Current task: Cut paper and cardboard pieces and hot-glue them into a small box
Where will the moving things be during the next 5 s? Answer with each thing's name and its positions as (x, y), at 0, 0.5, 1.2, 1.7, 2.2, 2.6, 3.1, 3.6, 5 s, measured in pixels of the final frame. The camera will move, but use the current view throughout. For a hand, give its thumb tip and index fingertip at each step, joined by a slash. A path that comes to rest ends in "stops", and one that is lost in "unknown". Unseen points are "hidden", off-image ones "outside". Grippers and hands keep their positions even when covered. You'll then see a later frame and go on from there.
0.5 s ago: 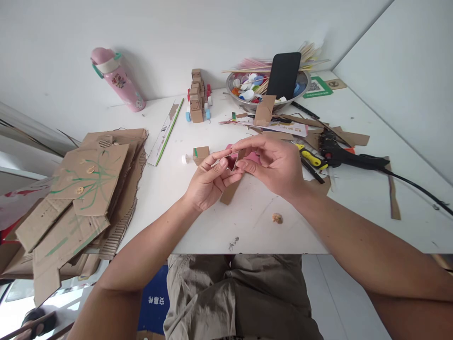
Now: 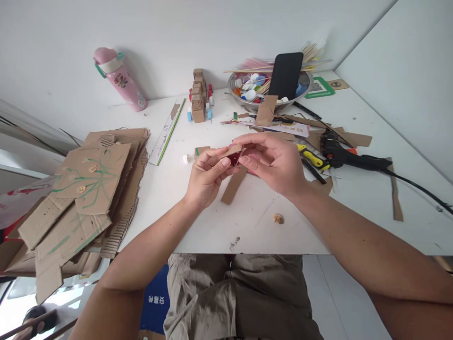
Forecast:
red-faced cardboard strip: (234, 154) (234, 152) (251, 149) (246, 156) hidden hidden hidden (241, 147) (241, 147)
white and brown cardboard strip: (232, 187) (232, 187) (235, 184) (232, 175) (232, 169) (235, 166) (235, 168) (236, 176) (234, 166)
left hand: (231, 158)/(225, 152) (230, 161)/(224, 148) (243, 177)/(237, 159) (226, 185)/(229, 178) (246, 154)/(227, 177) (237, 161)/(226, 159) (235, 164)/(224, 164) (236, 165)/(220, 167) (250, 170)/(240, 170)
right hand: (236, 158)/(229, 146) (232, 161)/(228, 146) (245, 154)/(250, 143) (243, 161)/(245, 153) (226, 165)/(231, 162) (224, 160)/(238, 160) (229, 166)/(240, 165) (230, 167)/(241, 167) (229, 159)/(228, 165)

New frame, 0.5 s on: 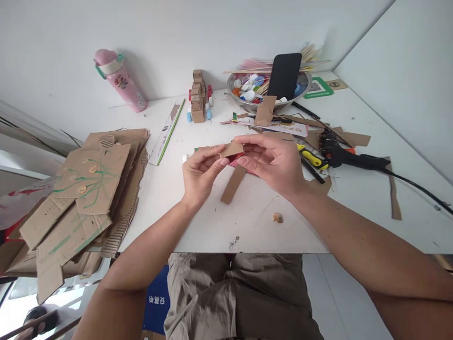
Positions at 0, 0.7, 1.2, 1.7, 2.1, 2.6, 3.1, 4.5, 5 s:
red-faced cardboard strip: (233, 152) (250, 148) (246, 156) hidden hidden hidden (240, 147) stops
white and brown cardboard strip: (233, 185) (235, 184) (232, 175) (231, 169) (234, 166) (234, 168) (235, 176) (233, 166) (231, 165)
left hand: (229, 160)/(223, 148) (242, 177)/(237, 159) (226, 185)/(228, 178) (245, 154)/(226, 177) (236, 161)/(225, 159) (234, 164)/(223, 164) (235, 165)/(219, 167) (249, 170)/(239, 170) (249, 168)/(232, 170)
right hand: (231, 160)/(227, 146) (244, 153)/(249, 143) (242, 161)/(245, 153) (225, 164)/(230, 162) (223, 160)/(237, 160) (228, 165)/(239, 165) (229, 167)/(240, 167) (228, 159)/(227, 165) (227, 162)/(222, 163)

